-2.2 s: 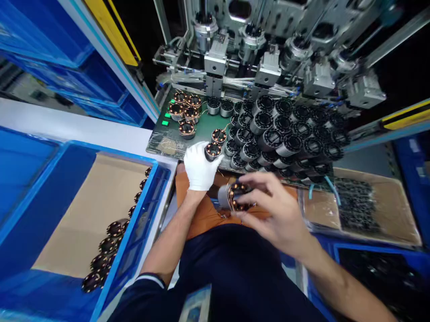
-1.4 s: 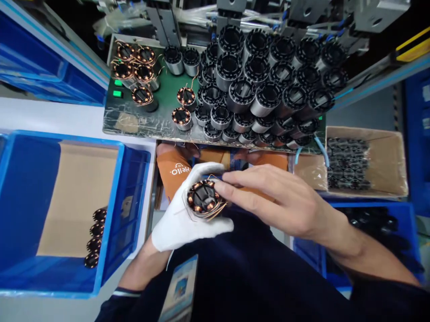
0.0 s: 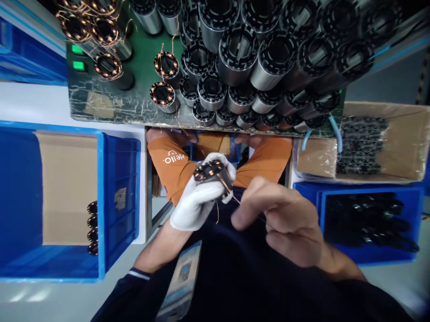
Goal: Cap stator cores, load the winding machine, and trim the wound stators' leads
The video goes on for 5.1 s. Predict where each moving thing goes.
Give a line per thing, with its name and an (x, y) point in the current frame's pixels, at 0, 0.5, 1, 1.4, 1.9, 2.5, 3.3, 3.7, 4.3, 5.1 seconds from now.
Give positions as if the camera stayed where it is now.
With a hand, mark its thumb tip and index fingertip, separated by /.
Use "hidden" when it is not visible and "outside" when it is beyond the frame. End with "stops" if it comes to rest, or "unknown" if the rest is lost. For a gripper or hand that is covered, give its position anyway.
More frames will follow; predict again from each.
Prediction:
copper-wound stator: (212, 177) (214, 194) (216, 211) (209, 202) (223, 216) (239, 199) (238, 212) (231, 219) (157, 201) (137, 84)
copper-wound stator: (113, 70) (113, 70) (113, 70) (113, 70) (113, 70) (113, 70) (113, 70) (113, 70) (106, 41) (202, 210)
right hand: (254, 225)/(278, 239) (241, 200)/(252, 210) (229, 184)/(235, 186) (241, 200)/(238, 196) (233, 204)/(239, 210) (254, 199)/(267, 209) (257, 216)/(282, 223) (245, 225)/(267, 228) (102, 82)/(104, 79) (195, 227)/(195, 223)

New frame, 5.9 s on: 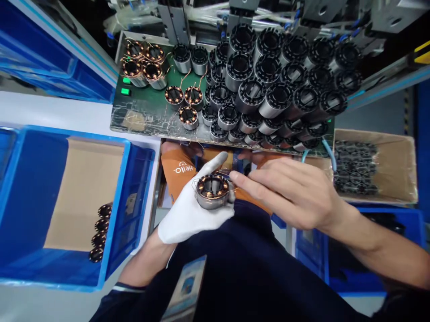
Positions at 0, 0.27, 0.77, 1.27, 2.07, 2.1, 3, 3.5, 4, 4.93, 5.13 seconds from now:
copper-wound stator: (213, 191) (223, 190) (202, 179) (233, 188) (210, 182) (209, 181) (233, 203) (233, 208) (232, 204) (248, 200) (248, 208)
left hand: (243, 213)/(226, 155) (248, 209)/(230, 158) (234, 192)/(220, 179) (233, 193)/(245, 180) unknown
right hand: (251, 190)/(237, 179) (260, 207)/(255, 207) (274, 221)/(262, 224) (245, 211)/(255, 228) (249, 229)/(263, 239) (252, 219)/(262, 230) (258, 186)/(250, 184) (250, 186)/(255, 191) (253, 195)/(241, 191) (255, 200)/(267, 211) (253, 222)/(279, 223)

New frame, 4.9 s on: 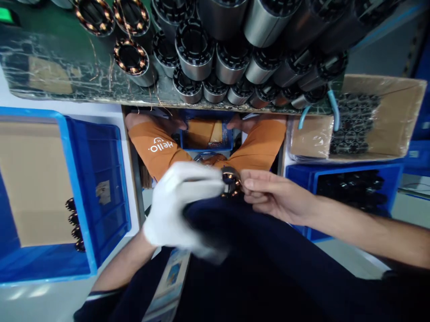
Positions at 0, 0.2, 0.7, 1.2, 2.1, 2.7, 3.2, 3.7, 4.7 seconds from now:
copper-wound stator: (230, 183) (229, 197) (244, 190) (228, 194) (106, 66) stops
copper-wound stator: outside outside outside outside outside outside (135, 176) (175, 173) (212, 151)
left hand: (224, 237)/(214, 201) (243, 208)/(241, 194) (240, 194)/(240, 188) (234, 189)/(237, 178) (84, 65)/(13, 21) outside (177, 201)/(193, 158) (183, 155)/(190, 149) (220, 155)/(228, 142)
right hand: (243, 179)/(258, 188) (240, 209)/(273, 205) (242, 204)/(265, 203) (244, 196)/(260, 199) (231, 190)/(228, 187) (223, 189)/(221, 186) (201, 156)/(149, 163) (213, 263)/(217, 270) (233, 203)/(255, 213)

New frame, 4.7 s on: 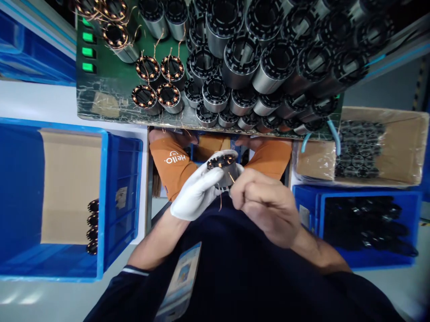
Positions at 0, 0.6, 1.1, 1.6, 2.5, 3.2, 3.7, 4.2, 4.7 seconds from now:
copper-wound stator: (224, 170) (226, 197) (224, 211) (222, 198) (242, 186) (239, 210) (231, 209) (192, 198) (124, 194)
left hand: (230, 173)/(236, 162) (246, 205)/(234, 158) (249, 215)/(236, 195) (232, 198)/(232, 186) unknown
right hand: (240, 213)/(257, 224) (230, 194)/(230, 183) (246, 180)/(253, 182) (254, 185)/(242, 184) (254, 199)/(269, 208) (270, 244)/(262, 226) (270, 233)/(267, 208) (212, 191)/(214, 188) (104, 40)/(113, 49)

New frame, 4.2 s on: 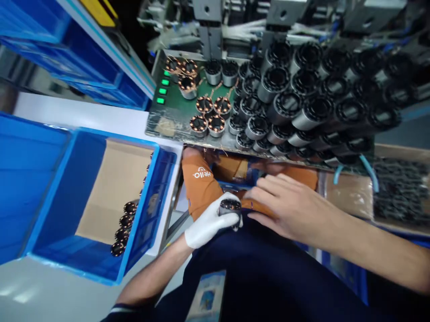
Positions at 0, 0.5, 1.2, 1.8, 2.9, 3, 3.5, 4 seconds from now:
copper-wound stator: (230, 211) (168, 199) (177, 108) (184, 105) stops
copper-wound stator: (188, 87) (187, 85) (210, 232) (242, 205) (232, 184) (254, 202) (247, 194) (225, 180)
left hand: (242, 217)/(239, 212) (174, 200)/(171, 187) (184, 116)/(175, 99) (254, 250)/(256, 181) (277, 202)/(248, 170) (275, 225)/(267, 185) (264, 200)/(260, 188) (254, 186)/(242, 175)
right hand: (250, 207)/(252, 204) (181, 86)/(182, 91) (213, 246)/(214, 240) (249, 214)/(246, 210) (286, 230)/(279, 227) (274, 211)/(279, 226) (294, 235)/(309, 251) (269, 235)/(277, 242)

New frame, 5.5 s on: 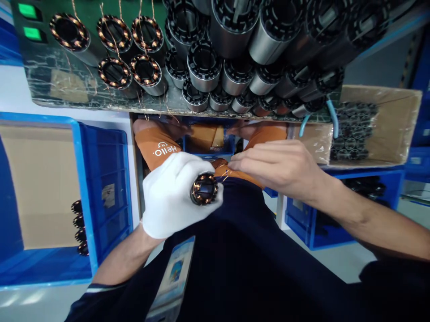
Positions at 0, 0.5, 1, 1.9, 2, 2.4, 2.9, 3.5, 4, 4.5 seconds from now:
copper-wound stator: (204, 190) (210, 214) (231, 186) (230, 197) (227, 197) (225, 195) (69, 89) (90, 77) stops
copper-wound stator: outside outside outside outside outside outside outside outside outside (130, 165)
right hand: (238, 170)/(228, 175) (233, 204)/(251, 214) (247, 186)/(259, 196) (262, 191)/(278, 205) (266, 209)/(263, 191) (247, 194)/(261, 203) (236, 199)/(227, 190) (231, 194)/(228, 188) (229, 193)/(226, 185) (185, 160)/(128, 158)

